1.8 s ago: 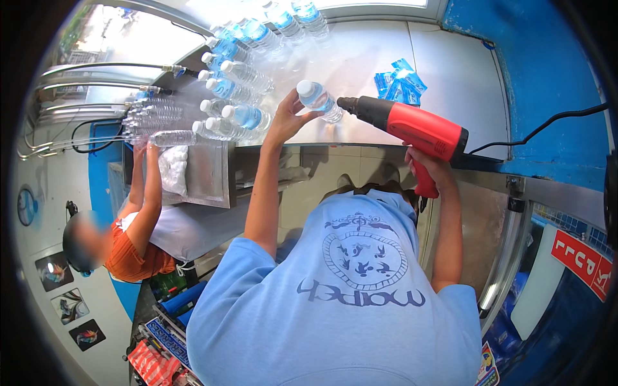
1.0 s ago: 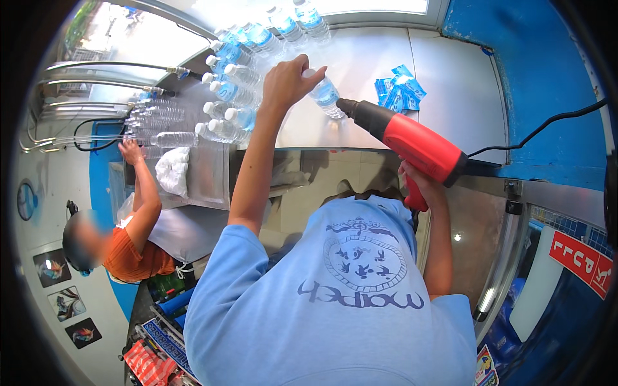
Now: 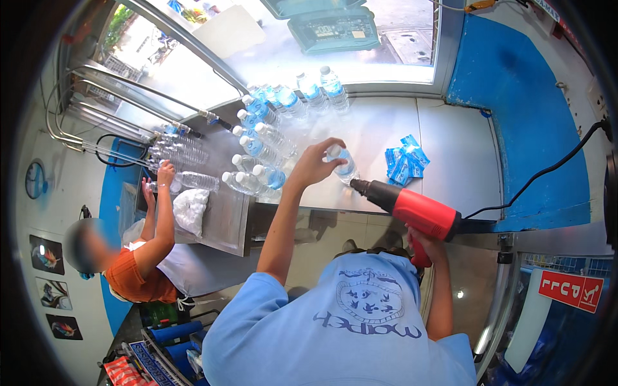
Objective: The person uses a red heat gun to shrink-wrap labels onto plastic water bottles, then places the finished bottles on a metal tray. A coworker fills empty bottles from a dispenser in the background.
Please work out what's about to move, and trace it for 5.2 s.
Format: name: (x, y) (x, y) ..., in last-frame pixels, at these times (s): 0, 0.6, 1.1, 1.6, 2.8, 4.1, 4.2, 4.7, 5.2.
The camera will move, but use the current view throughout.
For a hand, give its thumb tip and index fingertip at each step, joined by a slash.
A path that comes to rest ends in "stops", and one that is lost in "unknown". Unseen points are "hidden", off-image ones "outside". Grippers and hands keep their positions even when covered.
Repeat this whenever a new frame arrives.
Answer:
red heat gun: (417, 211) (465, 209) (462, 209) (451, 211) (447, 227) (433, 211) stops
water bottle with blue label: (342, 163) (360, 94) stops
water bottle with blue label: (260, 109) (260, 109) (260, 109) (253, 121) (355, 169) (355, 170) (354, 170) (356, 171) (355, 157)
left hand: (344, 163)/(343, 146) (372, 82)/(355, 76) (259, 91)/(242, 91) (258, 98)/(246, 97) (356, 151)/(339, 149) (352, 182)/(352, 159) (352, 181)/(352, 158) (351, 170)/(353, 142) (359, 139)/(345, 132)
right hand: (412, 226)/(409, 225) (455, 225)/(453, 218) (454, 225)/(451, 220) (440, 227)/(438, 222) (433, 241)/(431, 235) (424, 228)/(420, 225) (425, 228)/(421, 224) (422, 228)/(419, 224) (425, 225)/(423, 221)

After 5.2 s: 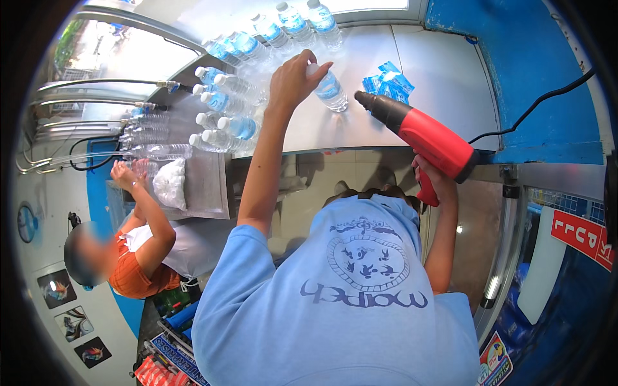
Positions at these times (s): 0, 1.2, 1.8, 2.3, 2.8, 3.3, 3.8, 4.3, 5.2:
red heat gun: (429, 140) (411, 141) (461, 161) (464, 150) (451, 140) (412, 135) (432, 163) (412, 139) (408, 137)
water bottle with blue label: (328, 89) (332, 84) (355, 25) (345, 16) stops
water bottle with blue label: (239, 127) (239, 127) (239, 127) (239, 127) (239, 127) (252, 124) (306, 112) stops
left hand: (329, 69)/(312, 65) (341, 70)/(317, 65) (367, 2)/(349, 1) (316, 10)/(316, 5) (286, 34)/(271, 27) (252, 121)/(253, 110) (306, 122)/(304, 87) (309, 128)/(301, 104) (309, 126)/(301, 94)
right hand: (418, 156)/(415, 152) (402, 163)/(401, 161) (450, 177)/(447, 177) (453, 164)/(450, 166) (441, 157)/(440, 150) (407, 158)/(405, 156) (422, 185)/(420, 178) (405, 160)/(399, 154) (403, 157)/(397, 154)

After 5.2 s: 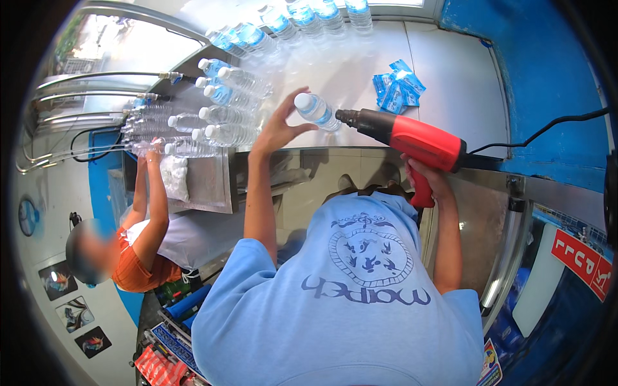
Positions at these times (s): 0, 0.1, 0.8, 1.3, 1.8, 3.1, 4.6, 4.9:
red heat gun: (417, 140) (415, 140) (421, 138) (456, 145) (481, 149) (434, 121) (451, 142) (455, 143)
water bottle with blue label: (318, 112) (319, 112) (328, 92) (337, 87) (398, 12) (387, 17) stops
water bottle with blue label: (218, 92) (218, 92) (218, 92) (218, 92) (218, 92) (189, 87) (317, 80) (317, 80)
water bottle with blue label: (215, 69) (215, 69) (215, 69) (215, 69) (215, 69) (215, 69) (220, 64) (215, 32)
left hand: (317, 125)/(309, 91) (309, 116)/(310, 83) (331, 66)/(305, 72) (346, 83)/(336, 70) (416, 9)/(394, 0) (187, 78)/(182, 73) (218, 52)/(206, 56) (194, 21)/(184, 27)
right hand: (411, 161)/(406, 157) (412, 160)/(407, 156) (411, 158)/(406, 153) (444, 161)/(439, 154) (469, 165)/(464, 157) (425, 144)/(421, 139) (439, 161)/(435, 153) (440, 162)/(436, 154)

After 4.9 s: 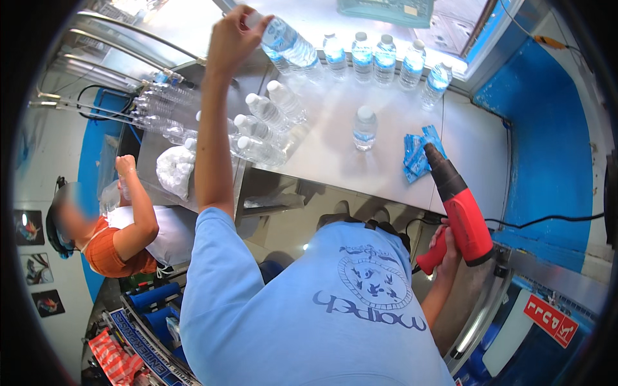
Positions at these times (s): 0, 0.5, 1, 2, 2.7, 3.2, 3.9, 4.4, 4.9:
red heat gun: (464, 214) (455, 223) (432, 212) (429, 191) (430, 195) (433, 193) (457, 203) (463, 214) (428, 206)
water bottle with blue label: (365, 128) (365, 128) (366, 133) (368, 133) (371, 130) (373, 128) (393, 89) (400, 79) (400, 79)
water bottle with blue label: (288, 43) (328, 134) (331, 139) (331, 139) (331, 139) (331, 139) (331, 139) (331, 139) (323, 133)
left hand: (269, 21)/(254, 21) (330, 117)/(312, 115) (353, 133)/(374, 114) (356, 135)/(372, 117) (379, 122)/(365, 106) (387, 113)/(365, 93) (404, 74)/(382, 60) (346, 117)/(319, 91) (329, 148)/(312, 117)
right hand: (448, 228)/(444, 220) (441, 235)/(439, 228) (418, 224)/(416, 226) (416, 206)/(413, 200) (416, 209)/(414, 202) (417, 208)/(416, 205) (440, 212)/(435, 212) (450, 223)/(447, 216) (416, 222)/(414, 221)

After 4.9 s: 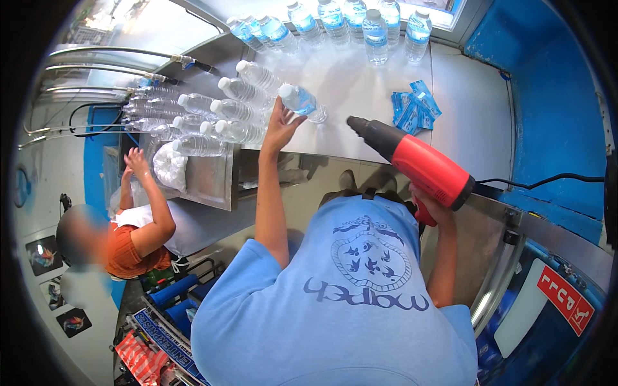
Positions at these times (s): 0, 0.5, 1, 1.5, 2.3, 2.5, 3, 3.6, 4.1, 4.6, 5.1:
red heat gun: (423, 166) (393, 144) (395, 143) (390, 151) (479, 118) (480, 120) (486, 116) stops
water bottle with blue label: (303, 103) (305, 101) (309, 98) (315, 94) (446, 59) (446, 49) (442, 31) stops
clear white-capped water bottle: (239, 132) (239, 132) (239, 132) (239, 132) (239, 132) (239, 132) (239, 132) (241, 130) (275, 117) (292, 115) (292, 115)
clear white-capped water bottle: (260, 77) (260, 77) (260, 77) (260, 77) (260, 77) (260, 77) (260, 77) (254, 81) (321, 86) (331, 81) (331, 81)
clear white-capped water bottle: (243, 93) (243, 93) (243, 93) (243, 93) (243, 93) (243, 93) (243, 93) (243, 93) (243, 93) (246, 96) (297, 77)
clear white-capped water bottle: (235, 112) (235, 112) (235, 112) (235, 112) (235, 112) (235, 112) (235, 112) (235, 112) (235, 112) (235, 112) (263, 104)
left hand: (311, 117)/(290, 89) (306, 115)/(294, 86) (305, 89)/(296, 79) (316, 72)/(295, 73) (470, 41)/(451, 25) (468, 37)/(452, 21) (423, 24)/outside (257, 127)/(221, 130) (289, 118)/(263, 107) (260, 114)/(231, 99) (260, 84)/(256, 79)
right hand: (412, 185)/(411, 184) (387, 165)/(387, 161) (385, 164)/(387, 161) (380, 171)/(383, 168) (479, 136)/(493, 124) (478, 142)/(493, 126) (452, 121)/(456, 101) (253, 76)/(245, 62) (333, 72)/(329, 54) (239, 86)/(228, 83) (304, 70)/(296, 64)

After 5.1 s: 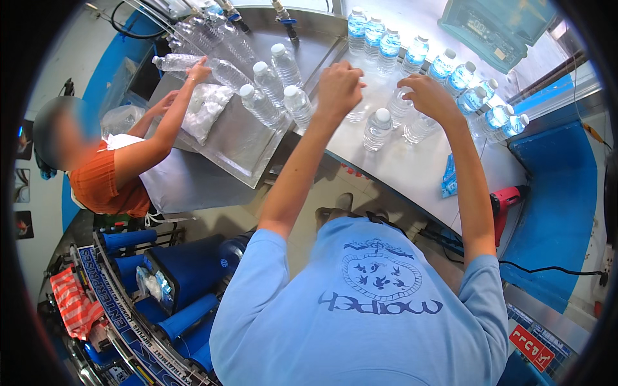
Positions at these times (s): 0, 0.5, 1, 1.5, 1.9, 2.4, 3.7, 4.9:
clear white-capped water bottle: (354, 104) (372, 98) stops
clear white-capped water bottle: (298, 106) (298, 102) (302, 104) (328, 112) (337, 115) stops
clear white-capped water bottle: (286, 65) (286, 65) (300, 68) (339, 87) (353, 95) stops
blue plastic label sleeve: hidden hidden hidden hidden (472, 163) (475, 167) (444, 121) (438, 121)
left hand: (362, 85)/(361, 78) (316, 104)/(284, 86) (318, 107)/(289, 100) (344, 120)/(314, 104) (367, 175)/(367, 166) (437, 134)/(429, 102) (444, 113)/(440, 107) (436, 126)/(432, 119)
right hand: (406, 98)/(400, 88) (309, 51)/(292, 39) (307, 55)/(302, 49) (346, 81)/(338, 74) (480, 156)/(483, 150) (478, 174)/(482, 170) (454, 126)/(458, 123) (446, 121)/(456, 129)

